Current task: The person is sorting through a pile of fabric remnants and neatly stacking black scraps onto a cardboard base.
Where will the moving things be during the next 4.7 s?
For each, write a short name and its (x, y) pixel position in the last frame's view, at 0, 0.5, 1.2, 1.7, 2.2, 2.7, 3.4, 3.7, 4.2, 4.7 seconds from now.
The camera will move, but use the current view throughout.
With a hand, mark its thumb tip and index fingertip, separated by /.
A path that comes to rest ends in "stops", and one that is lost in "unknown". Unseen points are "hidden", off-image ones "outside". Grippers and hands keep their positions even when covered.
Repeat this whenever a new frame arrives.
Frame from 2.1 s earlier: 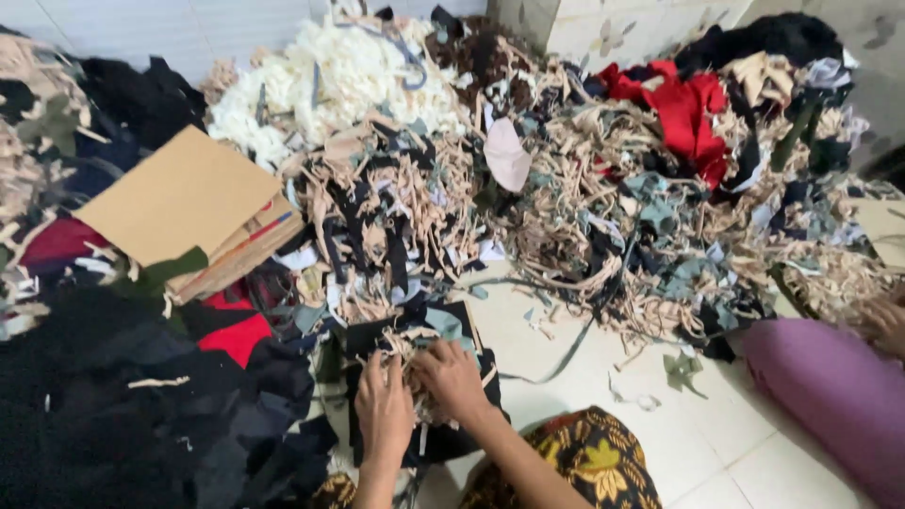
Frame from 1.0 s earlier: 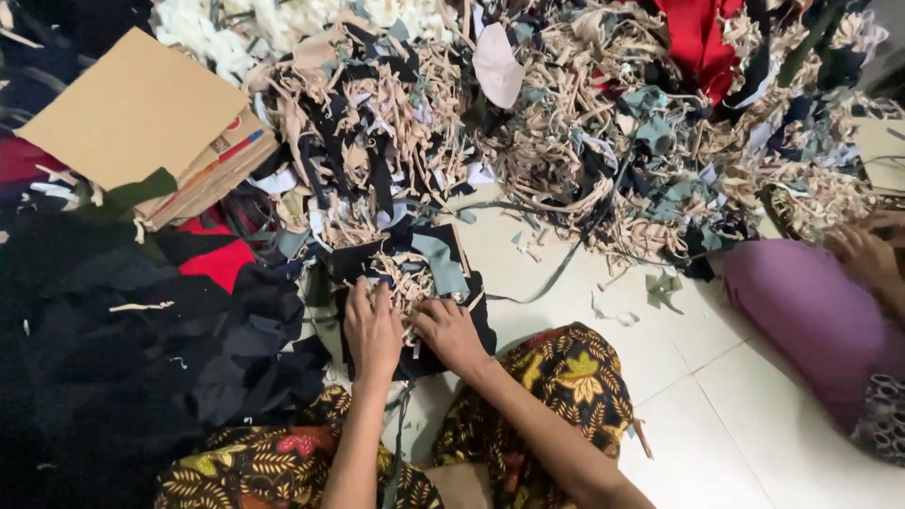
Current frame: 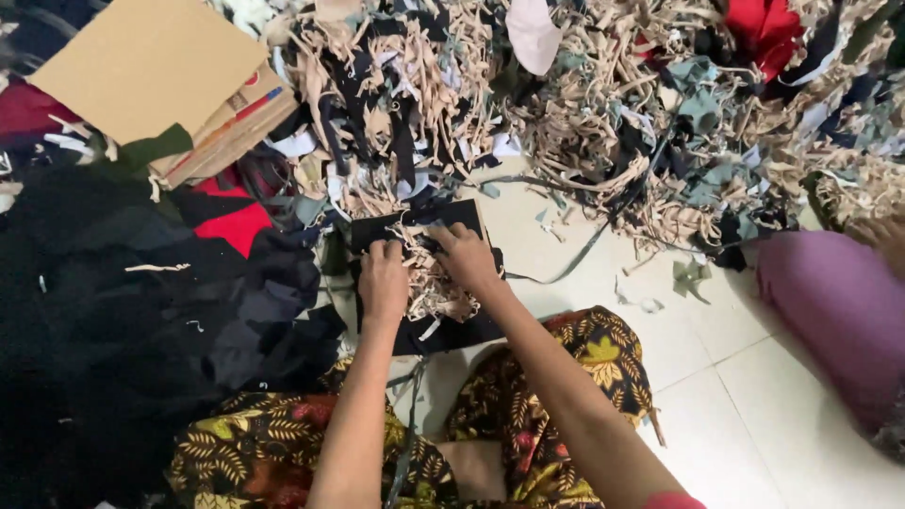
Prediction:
clump of beige fabric strips: (431, 280) (431, 278) (432, 286) (445, 301) stops
handful of beige and white fabric strips: hidden hidden hidden (411, 90) (419, 128) (441, 281) (421, 261) (422, 263) (417, 250) (415, 248)
gray-green fabric scrap: (457, 227) (450, 225) (464, 242) (472, 252) stops
left hand: (400, 271)/(396, 248) (424, 287)/(404, 250) (434, 306)/(419, 294) (415, 203)/(412, 199) (404, 112)/(408, 105) (410, 290)/(400, 282) (372, 273)/(366, 276) (401, 265)/(382, 245) (406, 259)/(386, 242) (441, 280)/(414, 245)
right hand: (441, 254)/(435, 231) (444, 251)/(435, 231) (430, 228)/(418, 226) (421, 98)/(428, 67) (446, 152)/(437, 134) (463, 246)/(463, 230) (461, 272)/(456, 261) (465, 317)/(449, 298) (448, 246)/(451, 232) (439, 235)/(439, 216)

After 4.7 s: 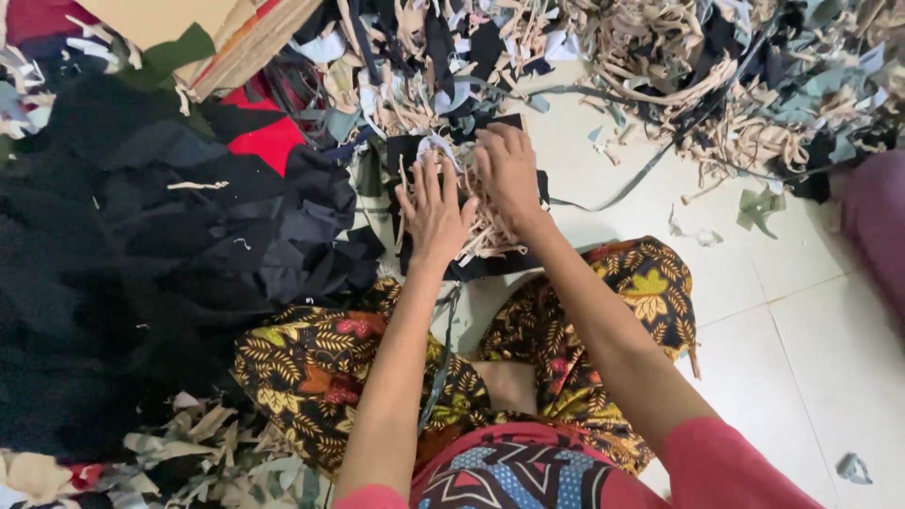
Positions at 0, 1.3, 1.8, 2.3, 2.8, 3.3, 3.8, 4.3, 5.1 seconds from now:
handful of beige and white fabric strips: (450, 164) (422, 170) (447, 181) stops
long black fabric strip: hidden hidden (334, 177) (423, 139) (395, 99) (424, 111) (472, 163) (477, 184) (514, 172)
left hand: (476, 199)/(448, 160) (466, 226)/(426, 184) (335, 200)/(346, 200) (369, 158)/(370, 160) (403, 121)/(401, 107) (352, 126)/(346, 107) (481, 166)/(460, 136) (465, 158)/(468, 153) (452, 135)/(492, 118)
right hand: (476, 150)/(476, 128) (431, 182)/(426, 169) (349, 156)/(335, 147) (480, 132)/(483, 107) (457, 106)/(449, 67) (498, 121)/(498, 115) (493, 151)/(481, 151) (479, 152)/(482, 150) (502, 130)/(478, 109)

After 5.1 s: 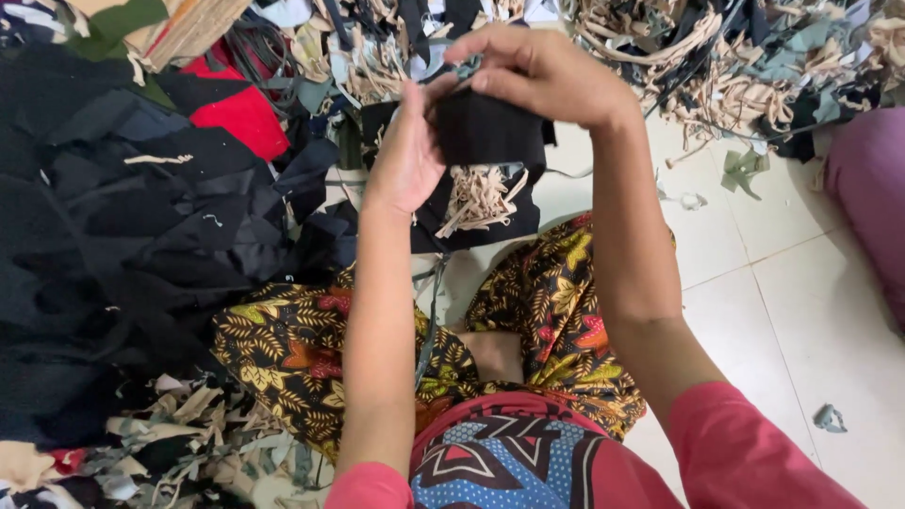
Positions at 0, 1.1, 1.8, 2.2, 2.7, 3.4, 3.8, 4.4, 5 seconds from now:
long black fabric strip: (488, 130) (431, 111) (430, 111) (439, 112) (435, 120) (417, 121) stops
left hand: (420, 90)/(464, 74) (364, 112)/(355, 101) (369, 111)/(354, 105) (436, 139)/(414, 97) (450, 158)/(429, 121) (392, 200)/(378, 199) (433, 214)/(407, 206) (431, 226)/(406, 208) (461, 232)/(455, 208)
right hand: (473, 83)/(446, 61) (492, 81)/(495, 96) (495, 84)/(488, 79) (468, 106)/(476, 69) (452, 137)/(457, 100) (493, 179)/(494, 153) (488, 206)/(506, 164) (511, 199)/(511, 172) (475, 182)/(469, 172)

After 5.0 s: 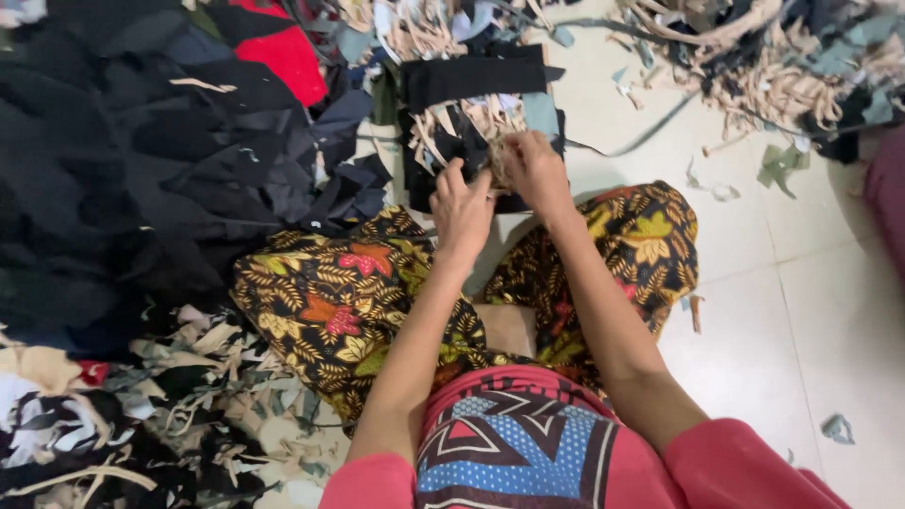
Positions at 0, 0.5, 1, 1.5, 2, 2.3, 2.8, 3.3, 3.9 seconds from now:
wide black fabric scrap: hidden hidden (304, 120) (424, 100) (489, 99) (508, 85) (495, 76) (504, 143) (527, 140)
left hand: (489, 199)/(486, 174) (421, 164)/(423, 149) (300, 140)/(309, 136) (359, 103)/(360, 88) (416, 107)/(432, 89) (440, 102)/(453, 90) (424, 69)/(436, 62) (480, 88)/(456, 81) (513, 97)/(522, 53)
right hand: (508, 151)/(503, 141) (442, 131)/(435, 126) (288, 76)/(289, 77) (482, 75)/(484, 56) (552, 93)/(529, 88) (545, 104)/(547, 56) (554, 107)/(545, 65) (533, 159)/(554, 114) (518, 188)/(530, 157)

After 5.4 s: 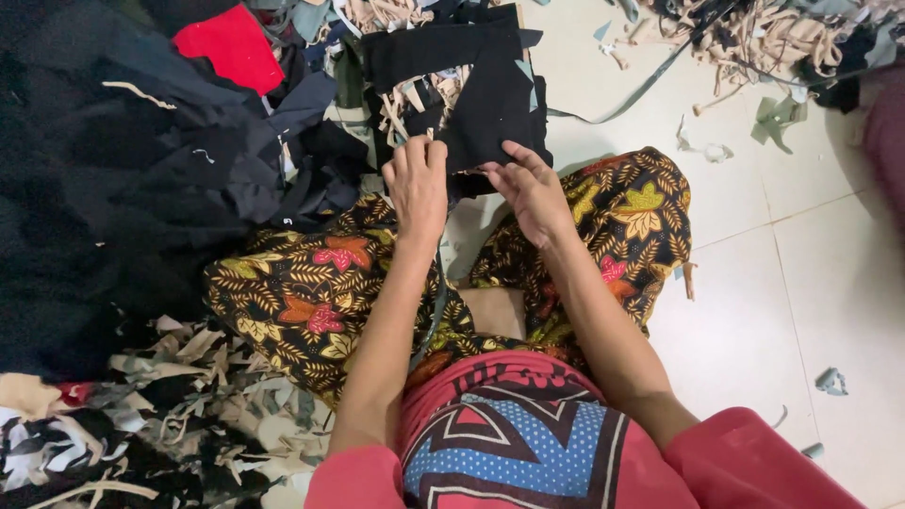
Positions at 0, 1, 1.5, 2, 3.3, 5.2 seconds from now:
wide black fabric scrap: (491, 113) (475, 130) stops
small black fabric scrap: (337, 156) (324, 149) (311, 163) (284, 93) hidden hidden
left hand: (435, 149)/(438, 166) (332, 171)/(331, 169) (319, 179)/(316, 173) (312, 125)/(314, 112) (103, 172)/(30, 182) (385, 129)/(385, 120)
right hand: (508, 168)/(504, 145) (379, 133)/(371, 131) (346, 154)/(346, 145) (315, 76)/(325, 82) (122, 132)/(135, 118) outside

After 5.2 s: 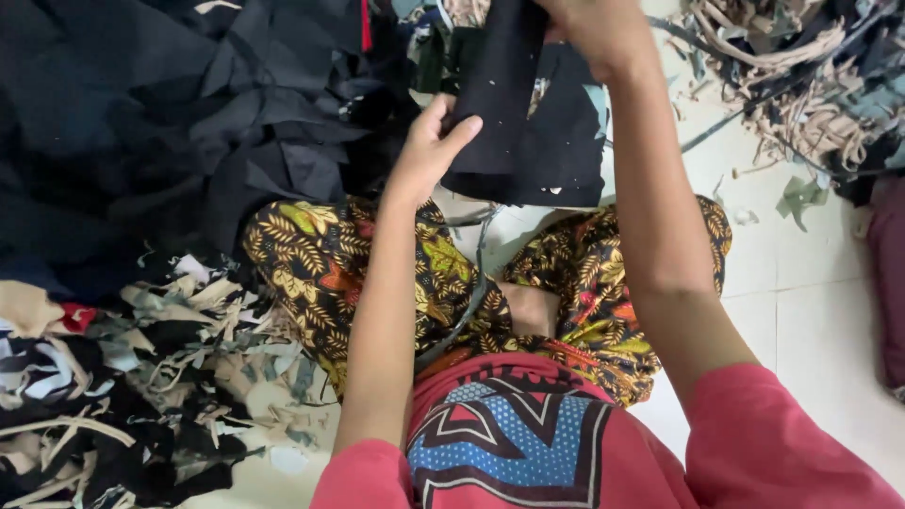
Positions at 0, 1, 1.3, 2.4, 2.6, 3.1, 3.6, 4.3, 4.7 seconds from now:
charcoal fabric strip: hidden hidden hidden hidden (347, 86) (370, 63) (482, 70) (549, 77) (566, 89)
left hand: (475, 120)/(473, 111) (471, 146)/(455, 141) (461, 154)/(448, 144) (420, 114)/(409, 95) (373, 104)/(365, 87) (409, 61)/(389, 32) (494, 95)/(482, 98) (534, 86)/(529, 52) (571, 102)/(565, 56)
right hand: (537, 1)/outside (532, 26)/(533, 11) (518, 41)/(529, 32) (407, 69)/(401, 56) (361, 62)/(364, 49) (466, 142)/(453, 143) (528, 87)/(519, 61) (579, 59)/(573, 57) (603, 64)/(587, 62)

